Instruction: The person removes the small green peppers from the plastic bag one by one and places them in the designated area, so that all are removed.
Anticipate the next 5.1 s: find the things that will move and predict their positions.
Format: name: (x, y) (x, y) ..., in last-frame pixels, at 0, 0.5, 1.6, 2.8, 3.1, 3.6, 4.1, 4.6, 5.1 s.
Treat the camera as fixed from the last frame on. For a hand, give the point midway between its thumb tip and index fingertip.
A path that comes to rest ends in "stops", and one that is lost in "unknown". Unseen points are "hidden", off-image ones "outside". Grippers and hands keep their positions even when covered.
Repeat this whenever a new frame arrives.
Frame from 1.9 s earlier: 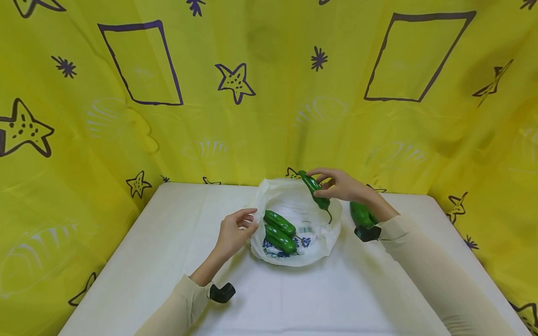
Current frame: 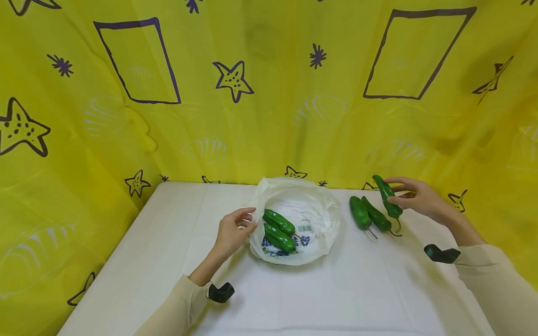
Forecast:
green pepper: (388, 196) (399, 204) (395, 217) stops
right hand: (392, 192) (403, 198) (398, 211) (395, 213) (395, 213) (396, 213) (394, 210) (388, 200) (378, 194)

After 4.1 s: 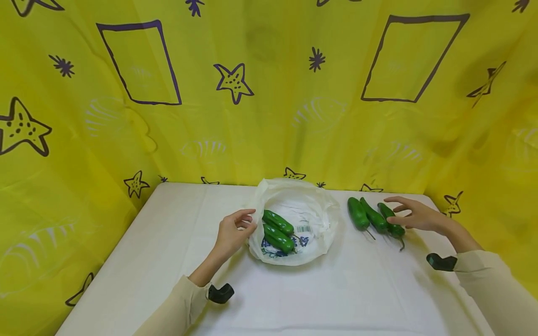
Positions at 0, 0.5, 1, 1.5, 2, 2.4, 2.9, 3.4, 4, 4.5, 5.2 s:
right hand: (392, 211) (386, 201) (376, 195) (362, 190) (343, 188) (326, 188) (306, 192) (292, 198) (283, 207) (279, 215) (277, 220)

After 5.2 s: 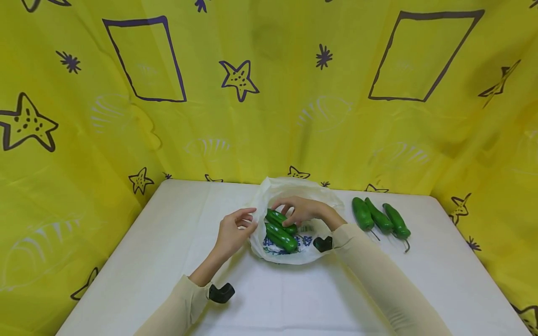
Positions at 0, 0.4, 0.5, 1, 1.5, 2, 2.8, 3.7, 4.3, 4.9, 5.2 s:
green pepper: (282, 221) (282, 221) (282, 221) (282, 220) (287, 217) (289, 214) (291, 198) (298, 188) (319, 192) (341, 202) (352, 208)
right hand: (281, 219) (280, 220) (280, 220) (282, 219) (288, 216) (290, 212) (294, 197) (303, 188) (323, 191) (346, 202) (356, 208)

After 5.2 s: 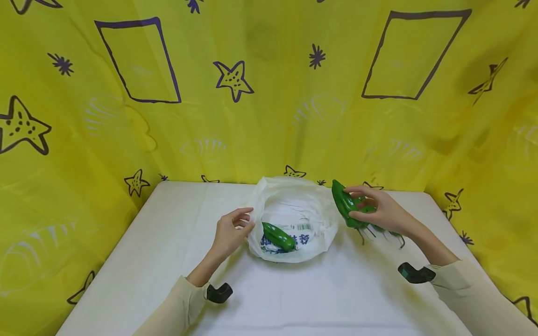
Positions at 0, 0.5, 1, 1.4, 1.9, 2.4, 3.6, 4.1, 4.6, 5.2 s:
green pepper: (347, 205) (360, 221) (370, 235) (373, 247) (374, 253) (375, 254) (373, 254) stops
right hand: (351, 205) (365, 219) (374, 233) (377, 243) (378, 247) (378, 249) (379, 249) (382, 243) (382, 238) (380, 233)

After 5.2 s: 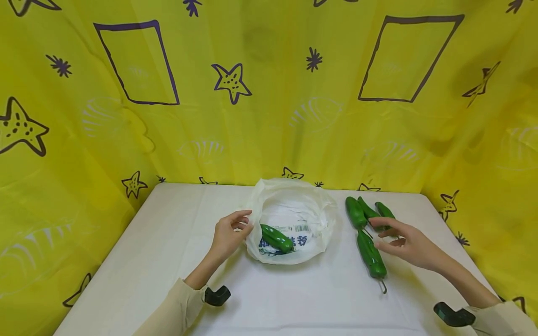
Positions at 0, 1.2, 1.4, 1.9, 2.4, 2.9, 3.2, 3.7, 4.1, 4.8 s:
right hand: (377, 234) (358, 213) (351, 210) (333, 206) (315, 206) (295, 208) (288, 214) (279, 221) (274, 228) (273, 234)

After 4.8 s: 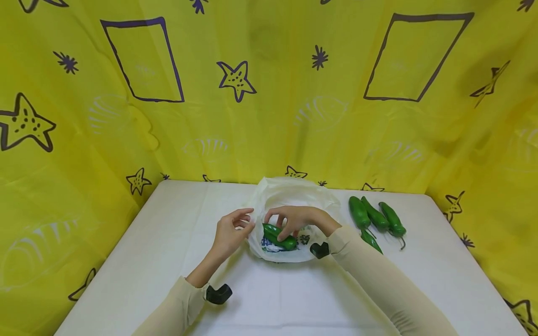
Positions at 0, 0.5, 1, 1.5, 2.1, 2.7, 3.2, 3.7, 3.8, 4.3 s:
green pepper: (280, 237) (280, 237) (281, 236) (283, 225) (287, 217) (291, 213) (298, 207) (307, 202) (308, 201) (314, 199)
right hand: (275, 233) (275, 233) (276, 232) (281, 223) (286, 216) (289, 210) (297, 205) (307, 199) (309, 198) (314, 197)

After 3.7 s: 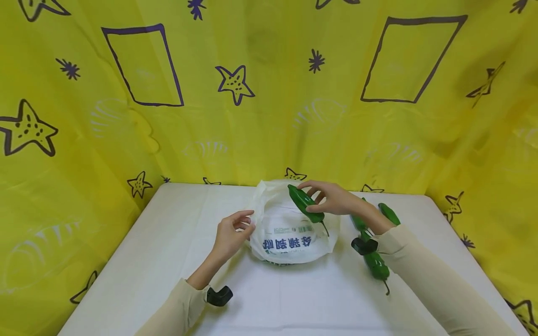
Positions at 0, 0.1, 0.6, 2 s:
green pepper: (306, 203) (307, 203) (313, 201) (332, 192)
right hand: (306, 201) (307, 200) (313, 198) (334, 189)

